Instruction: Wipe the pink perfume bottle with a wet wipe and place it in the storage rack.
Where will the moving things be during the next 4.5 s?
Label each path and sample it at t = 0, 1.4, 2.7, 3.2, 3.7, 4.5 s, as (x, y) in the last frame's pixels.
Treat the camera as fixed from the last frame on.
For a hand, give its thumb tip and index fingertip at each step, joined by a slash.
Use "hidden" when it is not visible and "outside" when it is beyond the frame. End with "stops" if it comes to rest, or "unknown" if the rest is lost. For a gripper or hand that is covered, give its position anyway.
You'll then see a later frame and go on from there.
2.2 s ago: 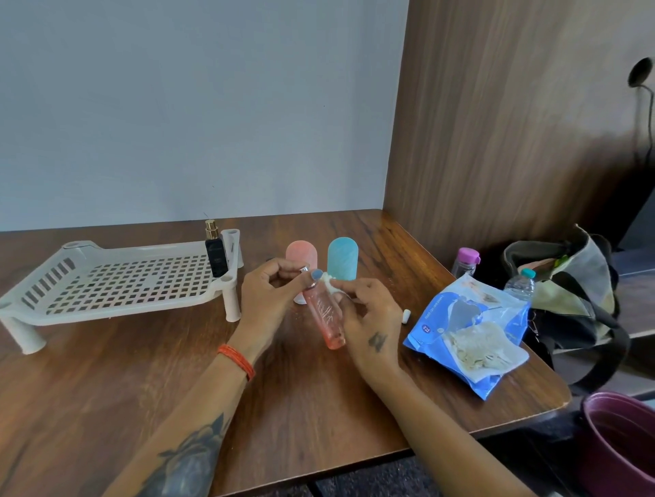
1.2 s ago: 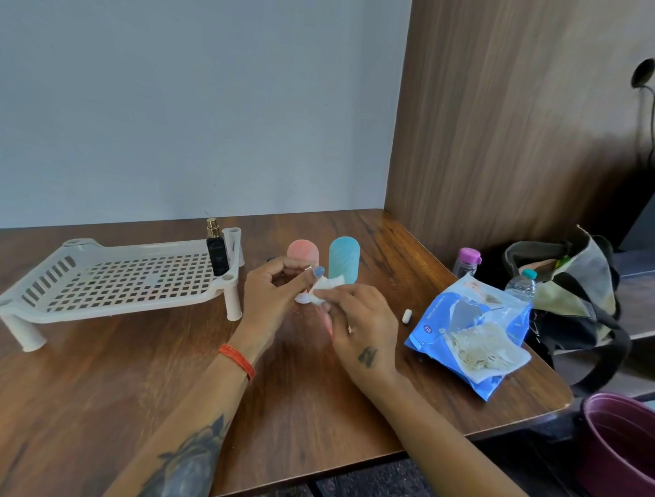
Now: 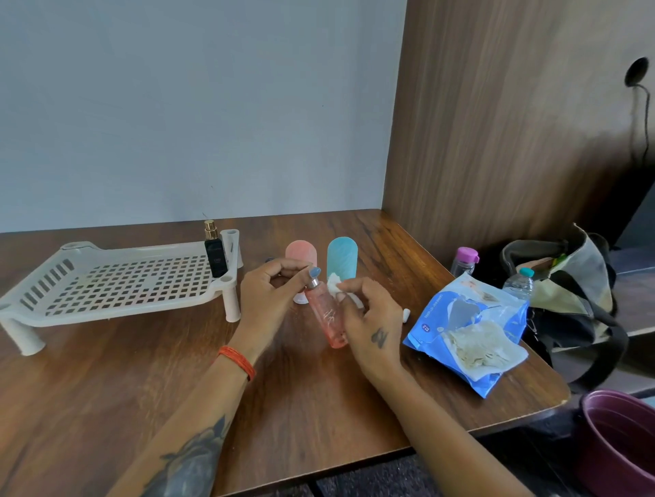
pink perfume bottle: (324, 310) (312, 302) (320, 298) (319, 311) stops
white wet wipe: (339, 288) (321, 309) (322, 305) (328, 315) (332, 318) (329, 299)
right hand: (342, 294)/(341, 286) (328, 329)/(327, 324) (319, 321)/(326, 317) (329, 333)/(333, 328) (329, 339)/(336, 332) (330, 297)/(327, 294)

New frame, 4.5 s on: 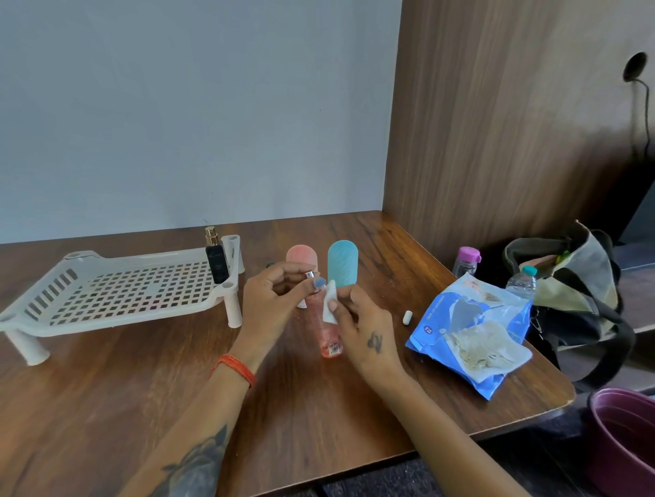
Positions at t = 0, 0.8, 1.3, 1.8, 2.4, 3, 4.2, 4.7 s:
pink perfume bottle: (322, 319) (322, 321) (311, 330) (314, 334) (323, 339) (320, 346) (314, 343) (311, 338)
white wet wipe: (331, 303) (344, 317) (319, 322) (328, 339) (338, 317) (327, 332) (328, 314) (339, 350)
left hand: (316, 280)/(312, 264) (322, 284)/(319, 267) (301, 300)/(296, 277) (306, 304)/(301, 282) (322, 303)/(324, 282) (318, 312)/(321, 283) (313, 312)/(307, 276) (294, 309)/(296, 281)
right hand: (331, 300)/(328, 298) (345, 311)/(340, 308) (324, 319)/(318, 309) (332, 336)/(324, 333) (339, 314)/(340, 315) (329, 329)/(325, 324) (329, 316)/(321, 307) (339, 349)/(336, 333)

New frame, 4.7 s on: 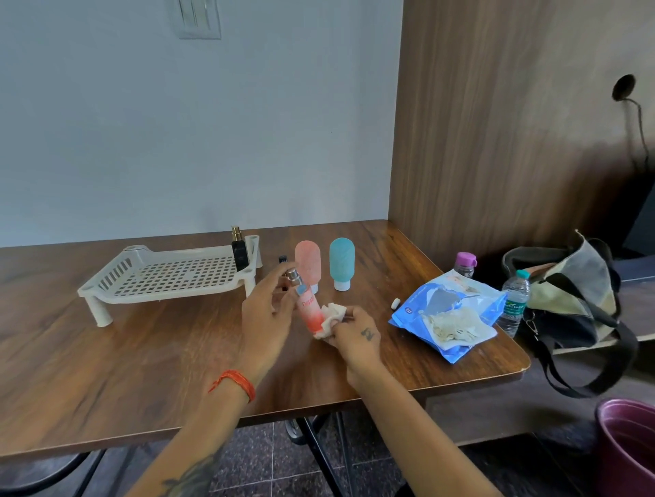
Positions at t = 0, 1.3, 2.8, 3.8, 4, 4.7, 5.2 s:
pink perfume bottle: (308, 305) (308, 321) (305, 314) (272, 294) (225, 248) (205, 251) (213, 252)
white wet wipe: (331, 319) hidden (319, 289) (335, 318) stops
left hand: (296, 284)/(298, 261) (310, 305)/(278, 254) (307, 303)/(281, 257) (272, 288)/(246, 241) (201, 245)/(197, 224) (182, 240)/(195, 240) (191, 240)/(201, 242)
right hand: (333, 321)/(331, 309) (289, 281)/(295, 284) (322, 281)/(315, 279) (269, 259)/(260, 254) (220, 213)/(216, 205) (196, 223)/(195, 220) (205, 225)/(205, 222)

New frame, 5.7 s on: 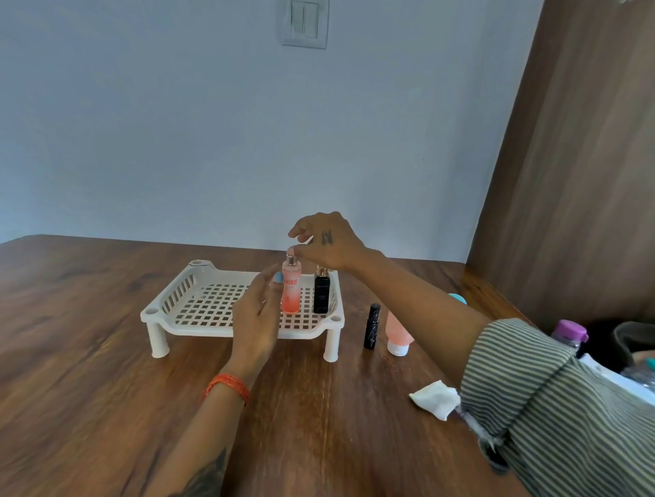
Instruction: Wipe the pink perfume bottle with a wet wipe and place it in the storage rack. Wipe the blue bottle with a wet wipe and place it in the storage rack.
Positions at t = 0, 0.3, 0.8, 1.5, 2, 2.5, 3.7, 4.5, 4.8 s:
white wet wipe: (436, 399) (436, 399) (435, 407) (423, 400) (445, 378) (437, 382) (400, 357) (402, 361) (407, 363)
blue squeeze bottle: (456, 299) (456, 299) (456, 299) (467, 332) (411, 383) (411, 376) (417, 376) (424, 365) (420, 378)
left hand: (280, 274)/(284, 260) (330, 299)/(328, 272) (447, 353)/(464, 327) (466, 315)/(471, 294) (408, 358)/(410, 326) (429, 410)/(391, 338) (423, 413)/(406, 356) stops
right hand: (289, 251)/(291, 236) (350, 249)/(349, 234) (438, 403)/(432, 387) (446, 402)/(440, 405) (468, 390)/(465, 395) (458, 397)/(450, 368) (411, 391)/(406, 352) (417, 397)/(405, 364) (421, 397)/(410, 370)

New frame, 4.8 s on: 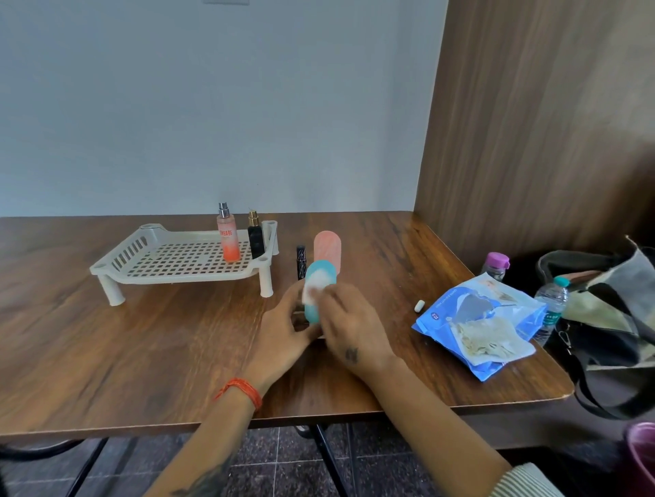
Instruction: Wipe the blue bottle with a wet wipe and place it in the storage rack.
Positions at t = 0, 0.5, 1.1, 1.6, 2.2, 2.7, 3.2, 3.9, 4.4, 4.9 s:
white wet wipe: (316, 286) (321, 281) (308, 301) (307, 304) (324, 289) (313, 292) (330, 256) (328, 287) (315, 311) (332, 256)
left hand: (326, 321)/(316, 278) (331, 321)/(314, 277) (325, 321)/(311, 278) (326, 326)/(314, 280) (330, 329)/(309, 279) (326, 330)/(308, 276) (333, 332)/(307, 273) (335, 332)/(313, 279) (323, 329)/(312, 279) (333, 336)/(317, 281)
right hand: (319, 307)/(313, 289) (327, 309)/(321, 283) (320, 321)/(306, 310) (322, 324)/(304, 318) (340, 306)/(323, 293) (325, 325)/(309, 302) (340, 294)/(329, 259) (338, 311)/(326, 297) (332, 329)/(305, 320) (326, 274)/(331, 263)

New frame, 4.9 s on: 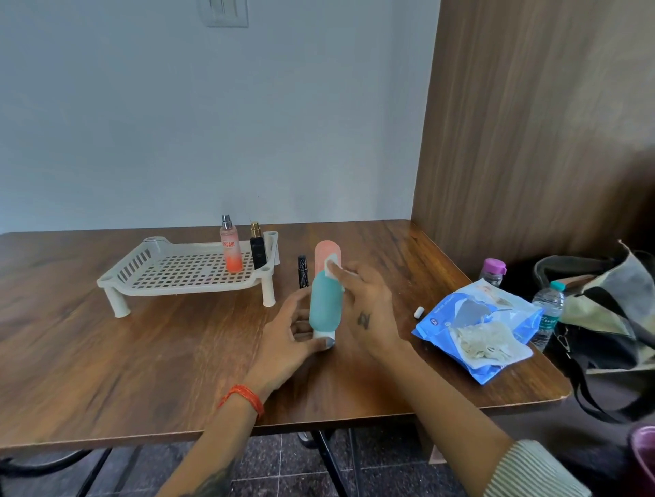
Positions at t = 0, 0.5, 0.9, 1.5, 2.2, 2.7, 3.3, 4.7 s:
white wet wipe: (333, 265) (324, 282) (320, 317) (341, 321) (315, 319) (321, 322) (332, 328) (334, 309)
left hand: (335, 343)/(318, 290) (334, 340)/(322, 295) (326, 337)/(322, 293) (335, 340)/(320, 287) (329, 332)/(316, 286) (332, 336)/(309, 280) (331, 336)/(308, 280) (330, 337)/(325, 297)
right hand: (327, 283)/(332, 272) (333, 326)/(322, 293) (333, 337)/(314, 331) (345, 311)/(337, 315) (330, 335)/(313, 321) (337, 335)/(324, 326) (346, 330)/(339, 324) (347, 320)/(336, 291)

